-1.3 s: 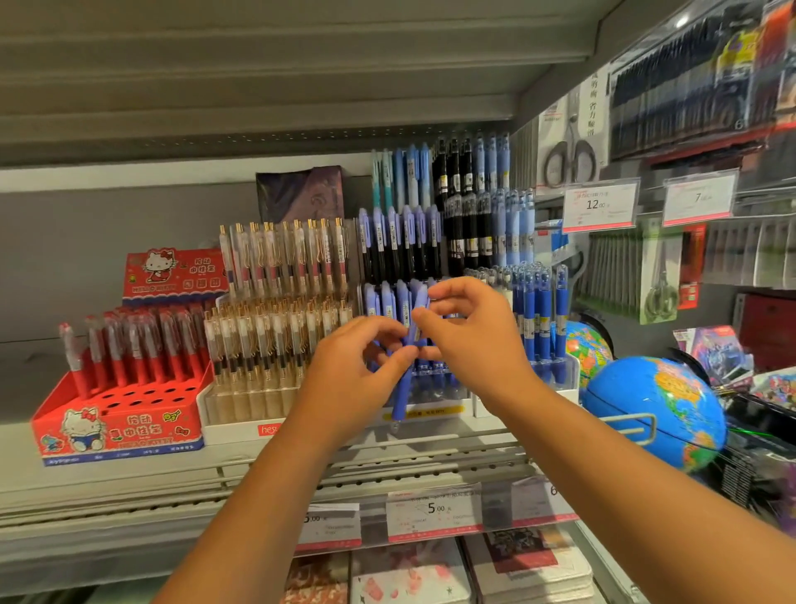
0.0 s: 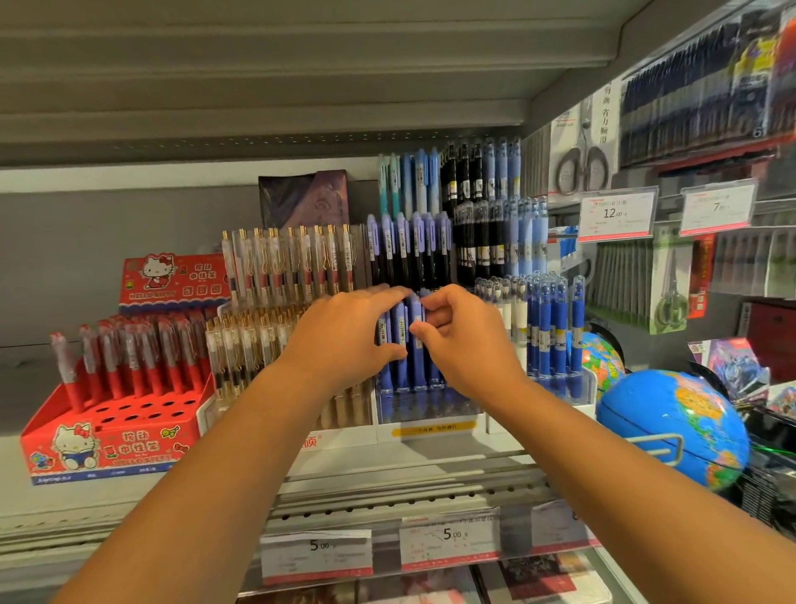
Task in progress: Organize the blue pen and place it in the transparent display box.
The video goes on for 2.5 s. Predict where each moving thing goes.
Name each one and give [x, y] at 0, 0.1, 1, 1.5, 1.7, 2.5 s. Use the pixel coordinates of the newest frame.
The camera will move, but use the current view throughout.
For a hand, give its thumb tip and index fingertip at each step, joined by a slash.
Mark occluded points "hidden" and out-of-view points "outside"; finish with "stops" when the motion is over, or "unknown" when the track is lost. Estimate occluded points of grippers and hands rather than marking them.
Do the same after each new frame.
left hand: [410, 346]/[408, 276] [409, 346]/[408, 276] [301, 303]/[289, 261] [231, 348]/[248, 327] [215, 361]/[226, 346] [48, 385]/[73, 388]
right hand: [413, 317]/[420, 301] [412, 319]/[421, 301] [390, 321]/[392, 267] [313, 362]/[337, 319] [307, 361]/[350, 306] [120, 375]/[173, 356]

